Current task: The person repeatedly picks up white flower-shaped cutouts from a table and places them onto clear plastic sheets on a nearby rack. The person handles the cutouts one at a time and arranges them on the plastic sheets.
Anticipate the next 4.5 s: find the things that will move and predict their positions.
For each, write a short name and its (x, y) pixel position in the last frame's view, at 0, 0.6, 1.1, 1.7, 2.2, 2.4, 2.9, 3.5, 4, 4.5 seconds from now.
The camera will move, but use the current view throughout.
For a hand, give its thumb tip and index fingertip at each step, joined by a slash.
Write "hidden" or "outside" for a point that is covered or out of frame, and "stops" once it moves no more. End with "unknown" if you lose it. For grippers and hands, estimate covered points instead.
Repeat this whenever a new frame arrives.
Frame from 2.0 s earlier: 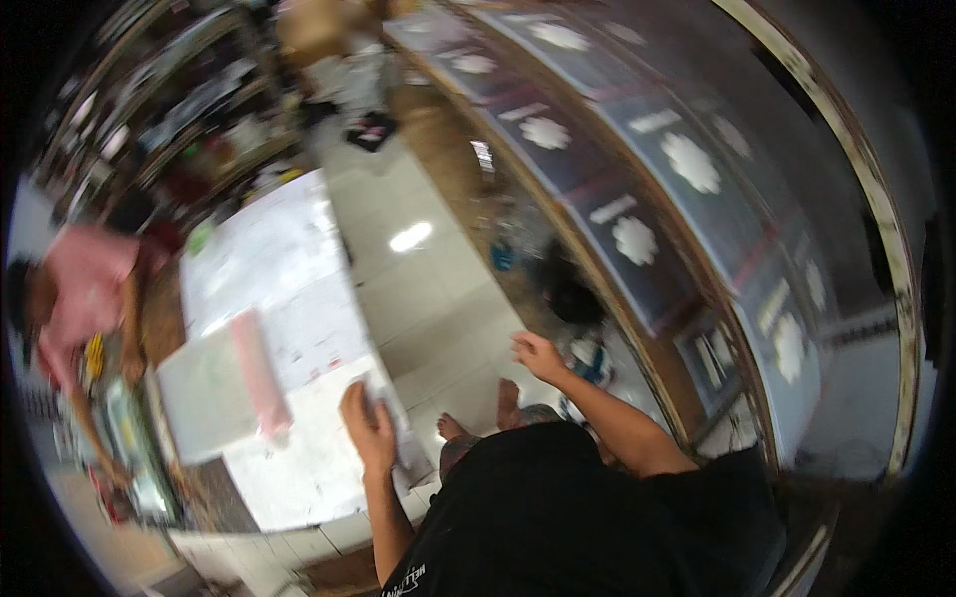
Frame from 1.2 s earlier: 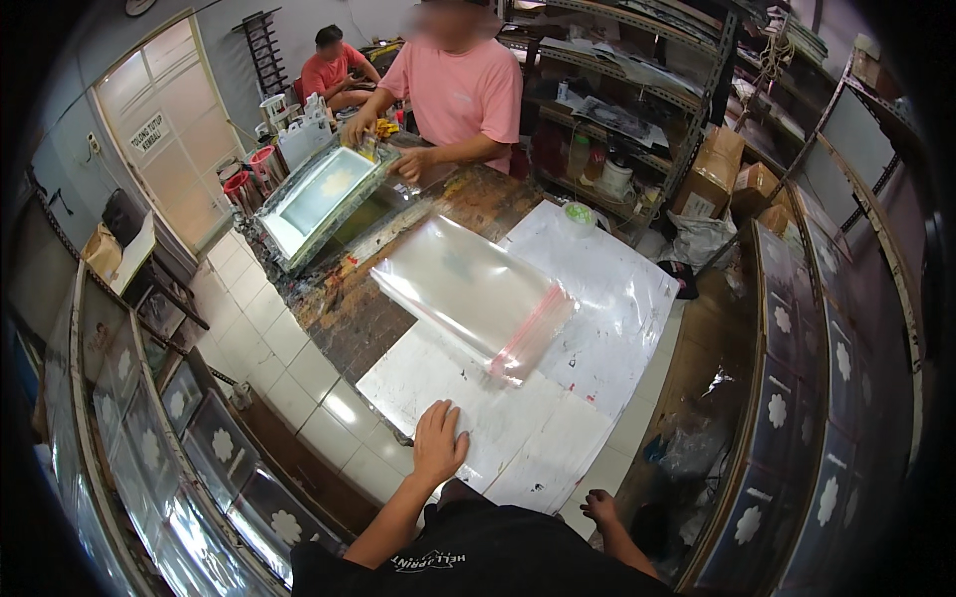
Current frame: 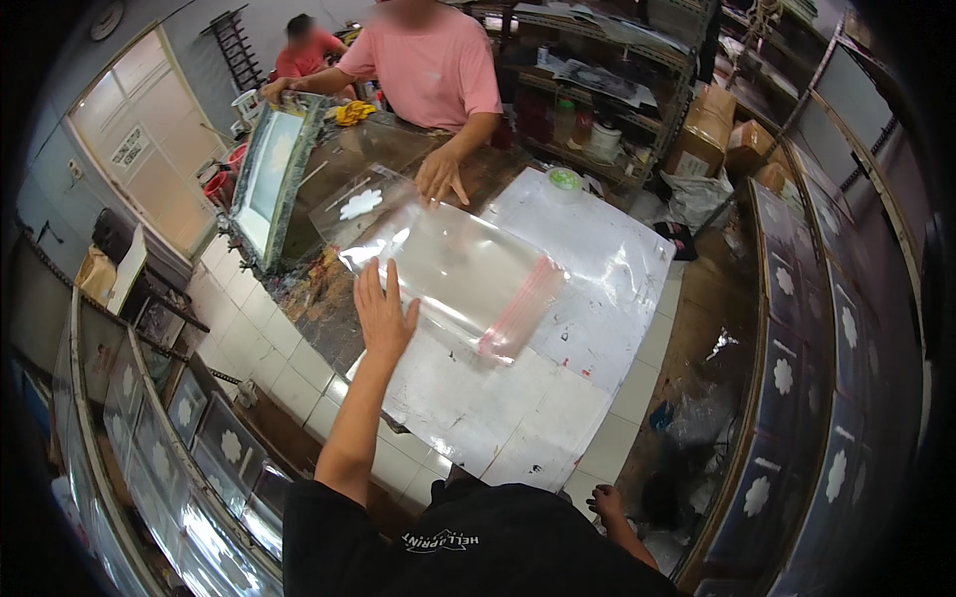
clear plastic sheet with white flower: (360, 206) (485, 337) (616, 446) outside outside outside outside outside stops
left hand: (412, 301)/(392, 264) (502, 413)/(513, 383) (596, 531)/(627, 500) (561, 549)/(573, 534) (516, 546)/(518, 534) (515, 544)/(516, 532) (511, 544)/(513, 531) (543, 540)/(549, 531) (580, 493)/(596, 476) (496, 420)/(498, 397)
right hand: (593, 490)/(595, 486) (615, 478)/(611, 471) (639, 502)/(640, 488) outside outside outside outside (715, 586)/(721, 580) (574, 518)/(573, 515) (604, 505)/(606, 500)

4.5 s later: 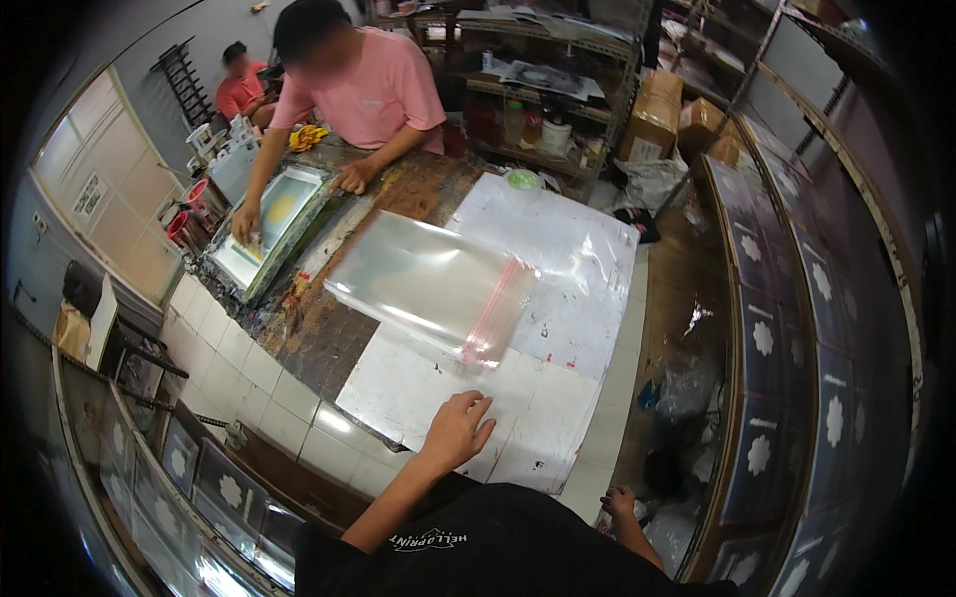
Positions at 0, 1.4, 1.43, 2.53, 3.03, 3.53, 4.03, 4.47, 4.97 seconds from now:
clear plastic sheet with white flower: hidden (278, 203) (278, 203) (381, 340) (485, 410) (686, 523) hidden hidden hidden
left hand: (491, 424)/(489, 401) (448, 399)/(443, 383) (445, 394)/(439, 377) (445, 395)/(450, 388) (571, 454)/(584, 450) (643, 533)/(682, 517) (647, 565)/(662, 563) (624, 580)/(629, 578) (613, 579)/(618, 576)
right hand: (609, 490)/(610, 485) (590, 485)/(590, 481) (590, 486)/(590, 482) (618, 467)/(614, 463) (569, 405)/(555, 397) (757, 518)/(757, 487) unknown

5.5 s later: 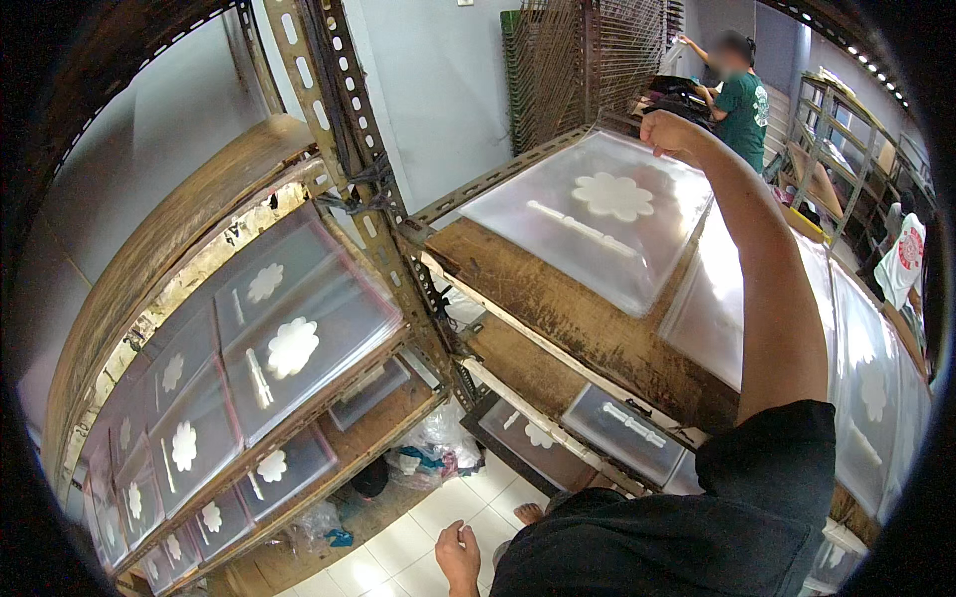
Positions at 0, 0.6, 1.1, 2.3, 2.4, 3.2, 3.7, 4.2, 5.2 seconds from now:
clear plastic sheet with white flower: (611, 197) (630, 213) stops
clear plastic sheet with white flower: hidden hidden hidden hidden hidden hidden hidden (807, 410) (777, 294)
left hand: (470, 527)/(464, 521) (481, 543)/(477, 536) (400, 587)/(400, 578) outside unknown
right hand: (654, 139)/(646, 137) (578, 87)/(580, 83) outside outside outside outside outside (800, 190)/(779, 183) (756, 196)/(750, 195)

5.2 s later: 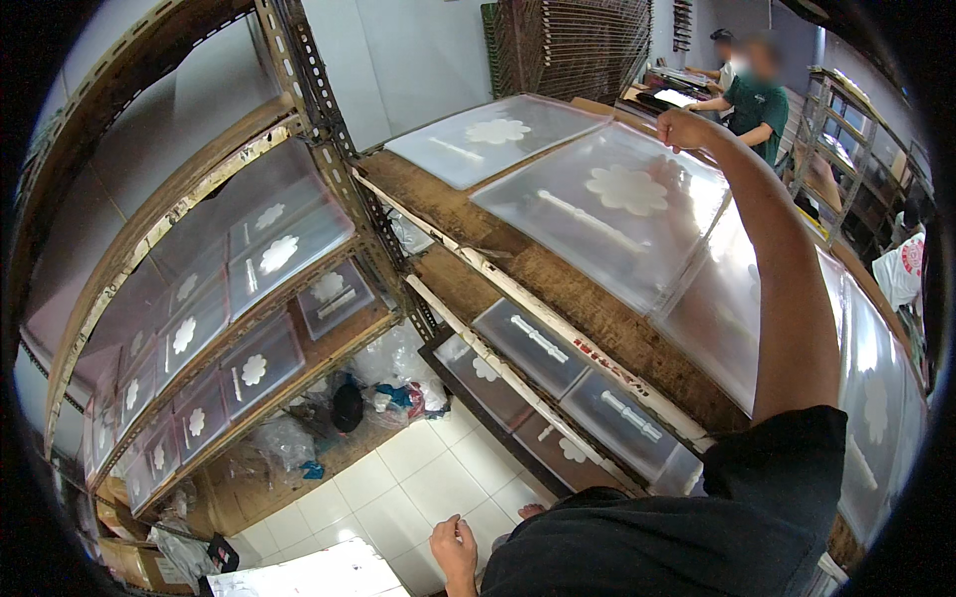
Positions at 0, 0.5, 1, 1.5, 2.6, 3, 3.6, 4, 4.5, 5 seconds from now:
clear plastic sheet with white flower: hidden hidden hidden hidden hidden hidden outside outside outside (770, 408)
left hand: (462, 524)/(459, 518) (462, 534)/(458, 528) (466, 571)/(460, 564) outside outside outside outside outside outside outside
right hand: (668, 141)/(662, 141) (665, 129)/(666, 128) (401, 160)/(386, 157) (369, 576)/(367, 575) (539, 558)/(535, 556) (568, 542)/(565, 534) (571, 550)/(569, 548) outside outside (825, 217)/(804, 191)

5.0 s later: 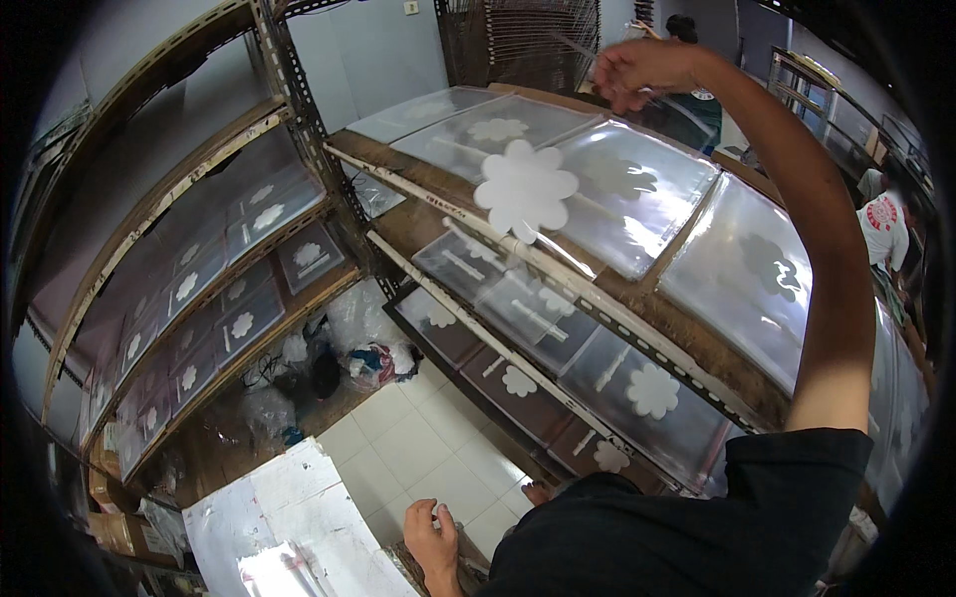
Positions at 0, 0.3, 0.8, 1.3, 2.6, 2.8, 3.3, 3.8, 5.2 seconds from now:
clear plastic sheet with white flower: (526, 191) (599, 188) (616, 186) (621, 185) (604, 169) stops
left hand: (442, 509)/(434, 502) (468, 486)/(460, 480) (478, 490)/(472, 484) (479, 487)/(473, 482) (464, 562)/(449, 555) (462, 595)/(433, 592) outside outside outside
right hand: (620, 99)/(600, 89) (657, 141)/(647, 139) (660, 136)/(652, 138) (657, 137)/(652, 138) (268, 420)/(257, 413) (316, 502)/(306, 497) (569, 498)/(572, 494) (534, 516)/(532, 514) (561, 506)/(560, 503)

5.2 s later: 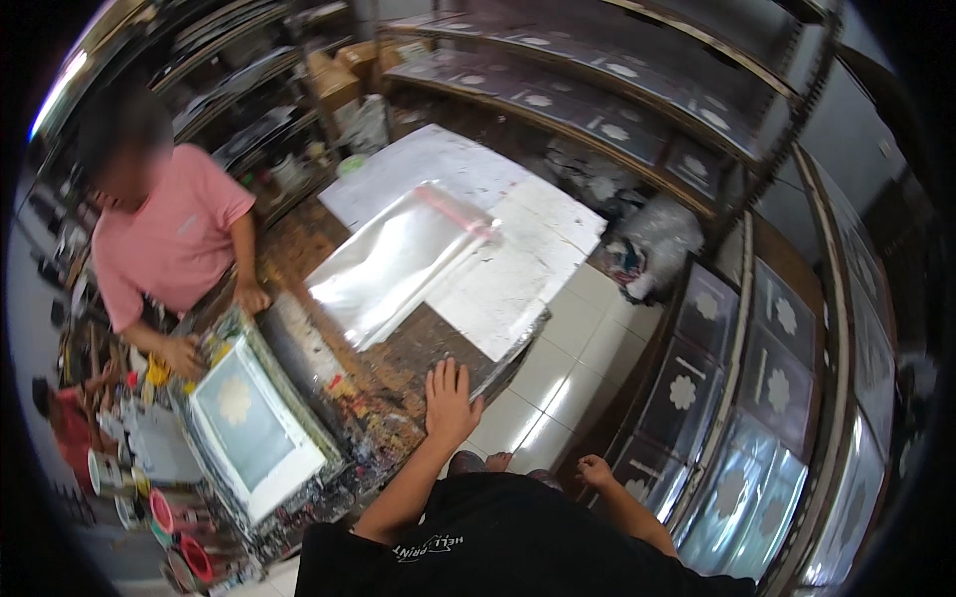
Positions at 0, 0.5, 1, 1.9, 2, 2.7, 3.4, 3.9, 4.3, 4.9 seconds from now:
clear plastic sheet with white flower: hidden hidden hidden (378, 340) (383, 344) (620, 351) (832, 510) (828, 514) (829, 510) (849, 515)
left hand: (478, 397)/(461, 367) (481, 399)/(461, 368) (478, 393)/(461, 367) (477, 352)/(478, 338) (485, 360)/(487, 346) (642, 411)/(650, 367) (594, 425)/(597, 420) (575, 443)/(578, 438) (582, 447)/(584, 441) (586, 449)/(590, 444)
right hand: (577, 464)/(576, 463) (577, 450)/(577, 446) (581, 432)/(580, 430) (569, 432)/(564, 429) (561, 417)/(555, 413) (691, 291)/(678, 281) unknown

